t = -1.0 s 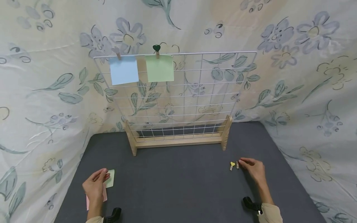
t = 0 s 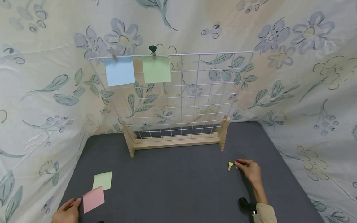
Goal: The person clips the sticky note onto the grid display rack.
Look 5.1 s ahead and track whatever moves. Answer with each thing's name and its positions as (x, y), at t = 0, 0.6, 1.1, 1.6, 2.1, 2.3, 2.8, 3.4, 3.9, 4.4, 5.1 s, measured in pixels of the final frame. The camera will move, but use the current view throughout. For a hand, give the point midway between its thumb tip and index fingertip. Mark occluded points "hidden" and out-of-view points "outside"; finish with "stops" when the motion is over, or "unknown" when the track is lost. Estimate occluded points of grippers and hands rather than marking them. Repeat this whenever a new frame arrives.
pink sticky note: (94, 199) (94, 199) (93, 200) (94, 199) (97, 192) (103, 195) (128, 181) (154, 166) (168, 148) (179, 126) (183, 96)
red heart clothespin: (236, 165) (237, 165) (238, 165) (238, 165) (237, 167) (237, 165) (231, 153) (216, 143) (209, 127) (202, 109) (201, 87)
left hand: (75, 201) (76, 200) (80, 199) (82, 199) (84, 198) (91, 196) (117, 179) (147, 161) (162, 140) (171, 118) (174, 88)
right hand: (239, 163) (238, 163) (239, 162) (239, 163) (238, 165) (238, 163) (232, 152) (217, 142) (210, 126) (204, 107) (203, 82)

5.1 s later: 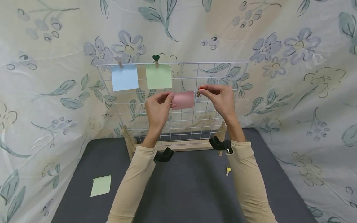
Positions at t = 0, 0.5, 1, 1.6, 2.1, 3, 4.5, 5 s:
pink sticky note: (183, 100) (189, 90) (190, 79) (189, 78) (191, 76) stops
red heart clothespin: (199, 92) (197, 67) (193, 58) stops
left hand: (175, 93) (180, 80) (182, 69) (180, 67) (181, 65) (182, 64) (176, 103) (167, 119)
right hand: (201, 88) (199, 64) (195, 53) (192, 56) (190, 57) (203, 61) (205, 110) (210, 121)

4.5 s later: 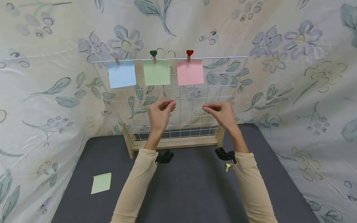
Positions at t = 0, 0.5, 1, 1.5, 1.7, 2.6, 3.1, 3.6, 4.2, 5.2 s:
light green sticky note: (102, 183) (102, 183) (102, 183) (102, 183) (102, 183) (102, 183) (102, 183) (106, 179) (109, 183) (129, 157)
yellow heart clothespin: (228, 167) (228, 167) (228, 167) (228, 167) (228, 167) (228, 167) (227, 165) (226, 164) (226, 164) (221, 158)
left hand: (175, 101) (166, 117) (154, 132) (143, 145) (142, 151) (107, 170) (91, 181) (95, 179) (99, 181) (121, 159)
right hand: (205, 107) (210, 119) (214, 130) (220, 142) (222, 146) (233, 162) (231, 165) (229, 165) (227, 164) (223, 157)

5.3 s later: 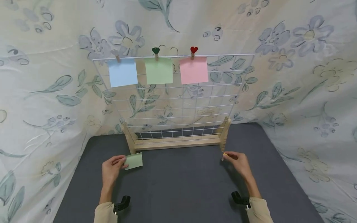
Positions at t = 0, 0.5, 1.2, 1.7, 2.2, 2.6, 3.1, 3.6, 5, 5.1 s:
light green sticky note: (133, 161) (148, 158) (171, 142) (185, 133) (197, 114) (205, 104) (217, 92) (221, 81) (225, 69) (225, 69)
yellow heart clothespin: (224, 157) (217, 148) (219, 132) (220, 119) (220, 99) (222, 92) (233, 82) (240, 63) (231, 50) (230, 50)
left hand: (126, 158) (142, 154) (164, 138) (177, 128) (189, 107) (196, 97) (210, 85) (214, 72) (217, 58) (217, 58)
right hand: (225, 155) (219, 145) (221, 130) (222, 118) (223, 98) (224, 90) (236, 79) (245, 59) (234, 46) (233, 46)

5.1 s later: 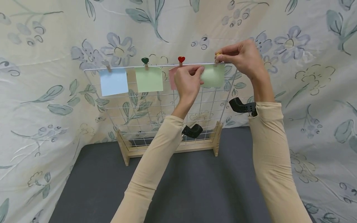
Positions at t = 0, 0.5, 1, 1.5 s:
right hand: (219, 55) (218, 54) (226, 67) unknown

